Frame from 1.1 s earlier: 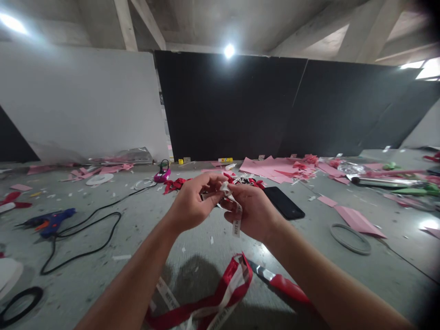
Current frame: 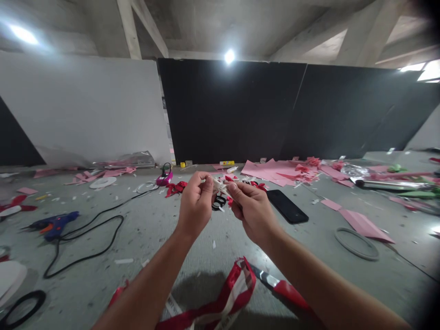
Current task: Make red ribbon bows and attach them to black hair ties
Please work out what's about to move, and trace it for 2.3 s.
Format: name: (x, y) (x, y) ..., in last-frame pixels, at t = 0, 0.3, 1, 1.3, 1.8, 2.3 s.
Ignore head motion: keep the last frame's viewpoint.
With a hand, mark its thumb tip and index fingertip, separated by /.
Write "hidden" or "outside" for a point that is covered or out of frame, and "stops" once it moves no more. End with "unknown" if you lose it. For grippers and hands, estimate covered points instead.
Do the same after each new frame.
small white printed ribbon bow: (219, 186) (219, 187) (219, 185) (219, 185) (212, 179) (220, 184)
left hand: (214, 176)/(215, 183) (208, 172)/(211, 189) (211, 170)/(212, 182) (229, 180)/(225, 186) (224, 176)/(216, 180) (231, 186)/(229, 177)
right hand: (228, 183)/(225, 188) (232, 181)/(230, 192) (231, 185)/(228, 195) (234, 183)/(230, 184) (221, 194)/(227, 175) (233, 180)/(229, 192)

